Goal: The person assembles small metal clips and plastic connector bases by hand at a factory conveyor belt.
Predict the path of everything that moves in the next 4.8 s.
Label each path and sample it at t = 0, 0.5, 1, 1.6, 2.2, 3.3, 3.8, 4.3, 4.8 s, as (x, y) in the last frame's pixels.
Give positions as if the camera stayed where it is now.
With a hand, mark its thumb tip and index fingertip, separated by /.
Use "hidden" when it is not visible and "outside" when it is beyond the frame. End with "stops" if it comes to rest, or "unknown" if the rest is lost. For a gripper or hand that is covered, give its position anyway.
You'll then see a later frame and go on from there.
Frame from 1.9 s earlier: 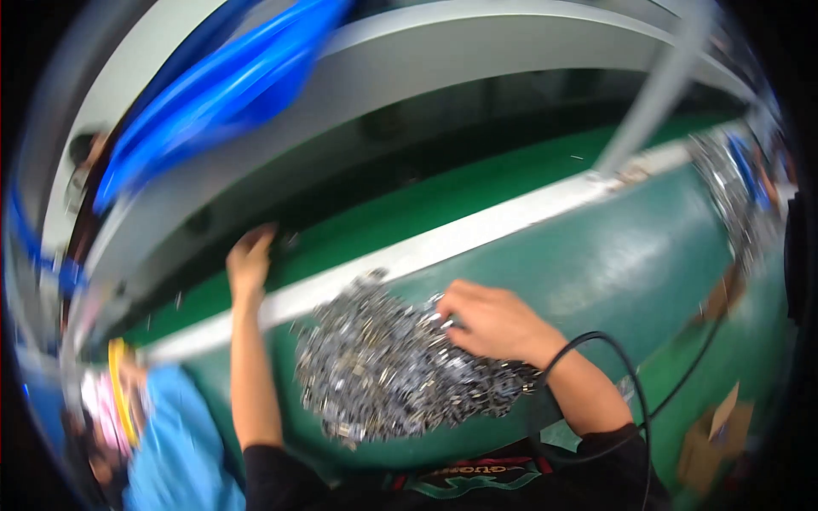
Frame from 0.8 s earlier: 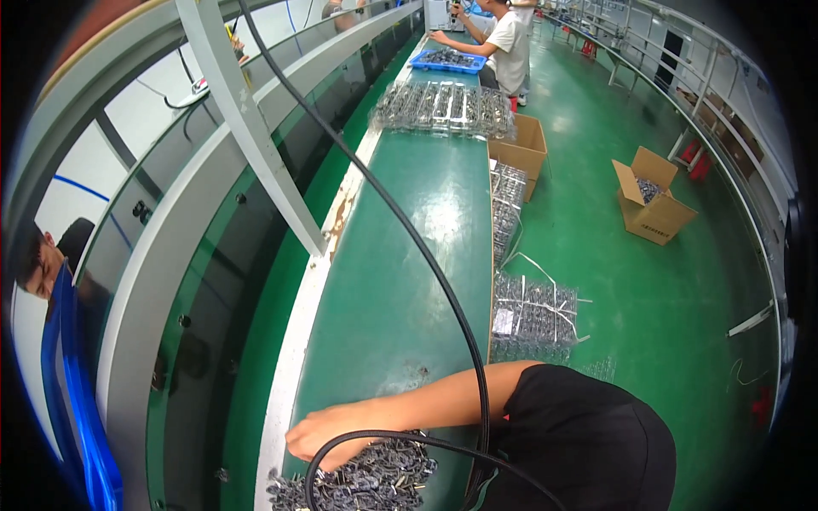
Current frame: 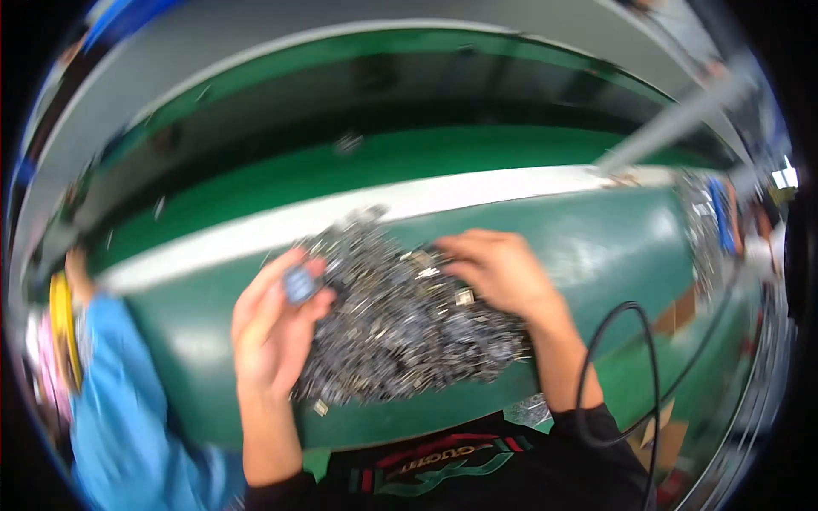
grey plastic connector base: (299, 285) (382, 284) (379, 291) (336, 298) (472, 129) stops
metal pronged clip: hidden (395, 286) (373, 286) (428, 197) (472, 127) stops
grey plastic connector base: hidden hidden hidden hidden hidden (424, 246) (437, 242) (438, 261) (451, 265)
left hand: (270, 284)/(293, 243) (340, 295)/(350, 249) (352, 306)/(355, 262) (344, 303)/(335, 267) (240, 155)/(231, 149) (424, 271)/(431, 221) (435, 265)/(439, 218) (438, 292)/(438, 231) (446, 286)/(449, 237)
right hand: (455, 269)/(449, 250) (401, 287)/(395, 270) (381, 286)/(378, 271) (401, 305)/(365, 274) (449, 270)/(449, 264) (457, 248)/(469, 228) (466, 244)/(466, 232) (473, 251)/(478, 233) (464, 263)/(470, 242)

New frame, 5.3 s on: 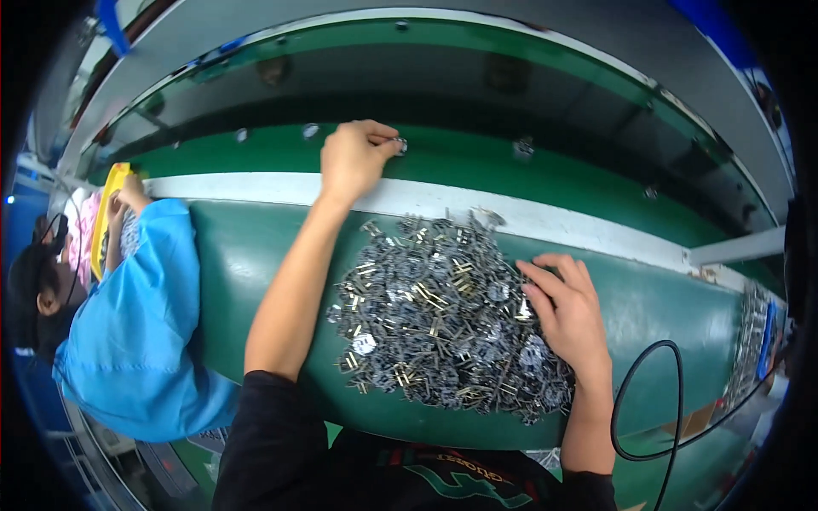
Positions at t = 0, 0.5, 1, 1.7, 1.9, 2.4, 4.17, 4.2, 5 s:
grey plastic connector base: (400, 146) (661, 215) stops
metal pronged clip: (401, 143) (661, 214) stops
grey plastic connector base: (311, 130) (329, 122) (350, 114) (508, 286) (515, 315) (510, 312) (526, 164) stops
metal pronged clip: hidden hidden hidden (526, 295) (514, 312) (507, 313) (525, 162) stops
grey plastic connector base: hidden hidden hidden (343, 147) (343, 147) (343, 147) (413, 244) (424, 246) (488, 325)
metal pronged clip: hidden hidden hidden hidden hidden hidden (525, 304) (520, 307) (496, 325)
left hand: (396, 146)/(389, 137) (310, 141)/(311, 127) (368, 132)/(372, 96) (531, 314)/(528, 267) (535, 338)/(531, 298) (537, 327)/(533, 287) (406, 273)/(402, 215) (424, 278)/(419, 220) (480, 346)/(495, 297)
right hand: (531, 288)/(528, 268) (520, 308)/(523, 291) (527, 302)/(543, 296) (566, 305)/(582, 285) (557, 316)/(570, 304) (543, 310)/(557, 297) (530, 311)/(529, 293) (523, 316)/(524, 298) (504, 317)/(514, 307)

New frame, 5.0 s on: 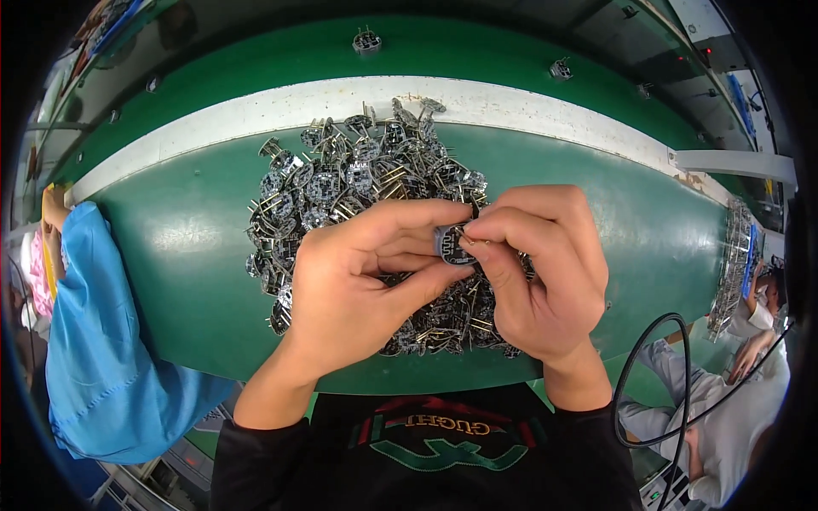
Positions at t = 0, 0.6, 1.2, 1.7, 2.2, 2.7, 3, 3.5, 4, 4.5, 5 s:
grey plastic connector base: (451, 244) (307, 100) (360, 48) stops
metal pronged clip: (461, 241) (305, 100) (359, 46) stops
grey plastic connector base: (152, 84) (152, 84) (182, 69) (320, 85) (449, 234) (332, 155) (252, 53) (330, 44) stops
metal pronged clip: hidden hidden hidden (492, 200) (427, 225) (304, 104) (251, 57) (330, 40) stops
grey plastic connector base: hidden hidden hidden hidden hidden hidden hidden hidden (213, 63) (391, 169) (456, 249)
metal pronged clip: hidden hidden hidden hidden hidden hidden hidden hidden hidden (492, 228) (466, 263)
left hand: (443, 276)/(454, 208) (292, 91)/(292, 73) (199, 65)/(192, 47) (316, 109)/(307, 63) (482, 274)/(488, 211) (413, 188)/(416, 143) (270, 41)/(271, 36) (221, 37)/(202, 19) (204, 63)/(211, 52) (352, 140)/(413, 112) (488, 323)/(468, 220)
right hand: (470, 235)/(483, 220) (557, 198)/(549, 178) (525, 235)/(535, 223) (527, 221)/(534, 198) (510, 242)/(534, 230) (495, 230)/(516, 204) (475, 254)/(477, 227) (502, 237)/(508, 203) (523, 237)/(533, 226) (507, 242)/(528, 222) (523, 277)/(557, 262)

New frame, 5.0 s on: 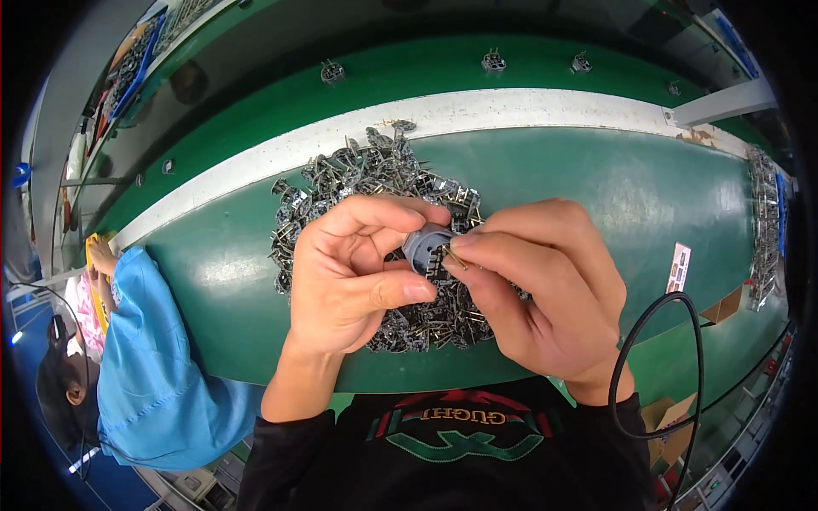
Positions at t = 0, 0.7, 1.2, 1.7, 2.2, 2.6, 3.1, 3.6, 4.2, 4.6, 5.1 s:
grey plastic connector base: (428, 248) (415, 241) (402, 227) (267, 95) (318, 86) stops
metal pronged clip: (444, 259) (421, 240) (320, 142) (268, 94) (318, 84) stops
grey plastic connector base: (169, 166) (169, 166) (169, 166) (192, 152) (219, 137) (222, 143) (282, 208) (316, 431) (507, 411) (435, 222) (436, 236)
metal pronged clip: hidden hidden hidden hidden hidden hidden hidden hidden hidden (452, 201) (435, 232)
left hand: (426, 305)/(400, 219) (418, 276)/(401, 223) (410, 253)/(396, 205) (260, 96)/(255, 91) (209, 144)/(198, 130) (221, 146)/(205, 134) (309, 224)/(283, 189) (353, 444)/(320, 410) (502, 424)/(518, 397) (449, 260)/(433, 195) (452, 260)/(435, 198)
right hand: (462, 261)/(471, 240) (452, 247)/(456, 221) (445, 245)/(449, 211) (487, 187)/(483, 180) (487, 193)/(489, 190) (468, 205)/(468, 195) (446, 210)/(452, 204) (493, 176)/(495, 167) (506, 189)/(499, 172) (485, 219)/(484, 193) (467, 230)/(467, 213)

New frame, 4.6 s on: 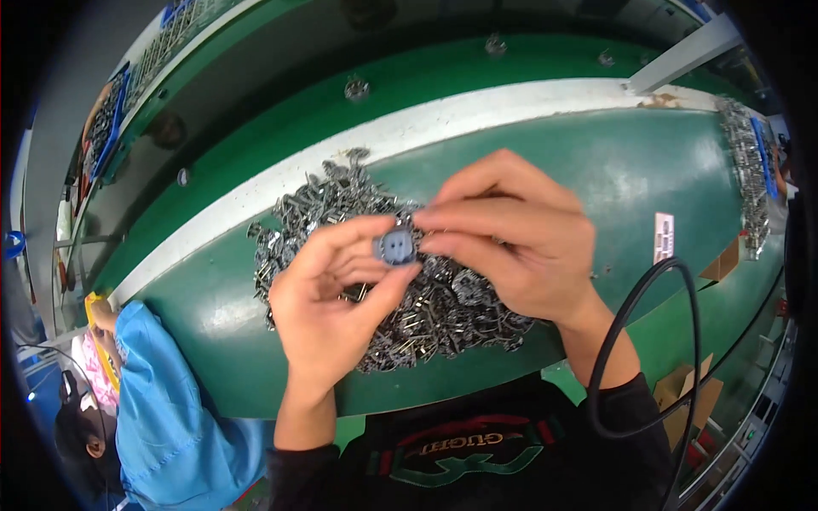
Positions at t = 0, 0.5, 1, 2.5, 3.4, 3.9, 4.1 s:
grey plastic connector base: (397, 245) (405, 258) (323, 241) (495, 51) stops
metal pronged clip: (412, 222) (401, 255) (328, 239) (495, 48) stops
grey plastic connector base: (183, 176) (183, 176) (183, 176) (233, 162) (343, 250) (385, 254) (390, 264)
left hand: (411, 281)/(382, 223) (414, 281)/(385, 226) (302, 247)/(292, 217) (215, 170)/(225, 143) (359, 277)/(341, 218) (397, 288)/(375, 227) (404, 293)/(379, 236)
right hand: (431, 239)/(422, 215) (419, 251)/(412, 236) (421, 232)/(398, 199) (434, 190)/(404, 169) (422, 284)/(427, 243) (460, 222)/(419, 191) (447, 254)/(387, 238)

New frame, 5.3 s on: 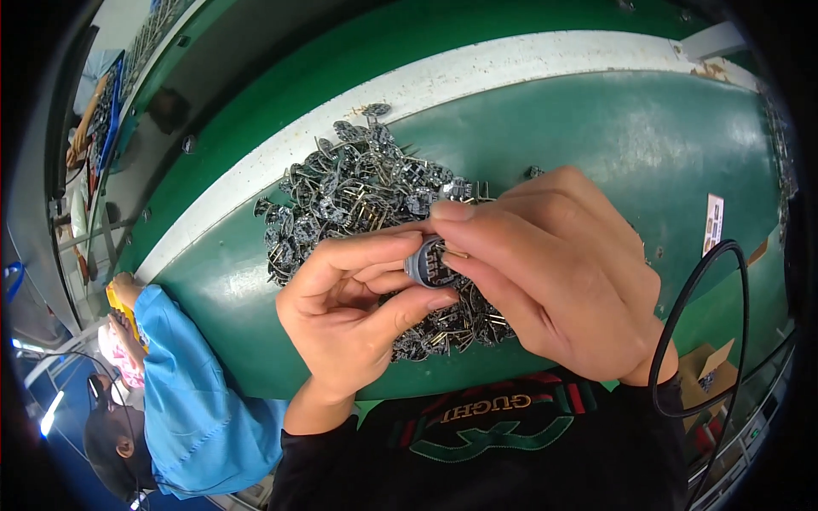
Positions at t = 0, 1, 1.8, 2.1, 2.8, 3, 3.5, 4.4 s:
grey plastic connector base: (427, 263) (257, 91) (347, 32) stops
metal pronged clip: (437, 261) (259, 89) (347, 28) stops
grey plastic connector base: hidden hidden (241, 112) (346, 194) (434, 237) (427, 235) (213, 128) hidden
metal pronged clip: hidden hidden (504, 154) (470, 197) (446, 239) (434, 235) (217, 125) hidden
grey plastic connector base: hidden (120, 220) (120, 220) (120, 220) (120, 220) (120, 220) (149, 184) (239, 106)
left hand: (436, 302)/(401, 243) (253, 90)/(249, 90) (258, 129)/(236, 86) (317, 213)/(326, 142) (437, 276)/(421, 198) (430, 276)/(411, 197) (208, 132)/(202, 115) (261, 136)/(243, 82)
right hand: (464, 253)/(458, 209) (537, 183)/(519, 164) (531, 152)/(503, 135) (478, 211)/(459, 157) (469, 235)/(474, 224) (462, 231)/(467, 215) (541, 178)/(553, 172) (526, 222)/(526, 204)

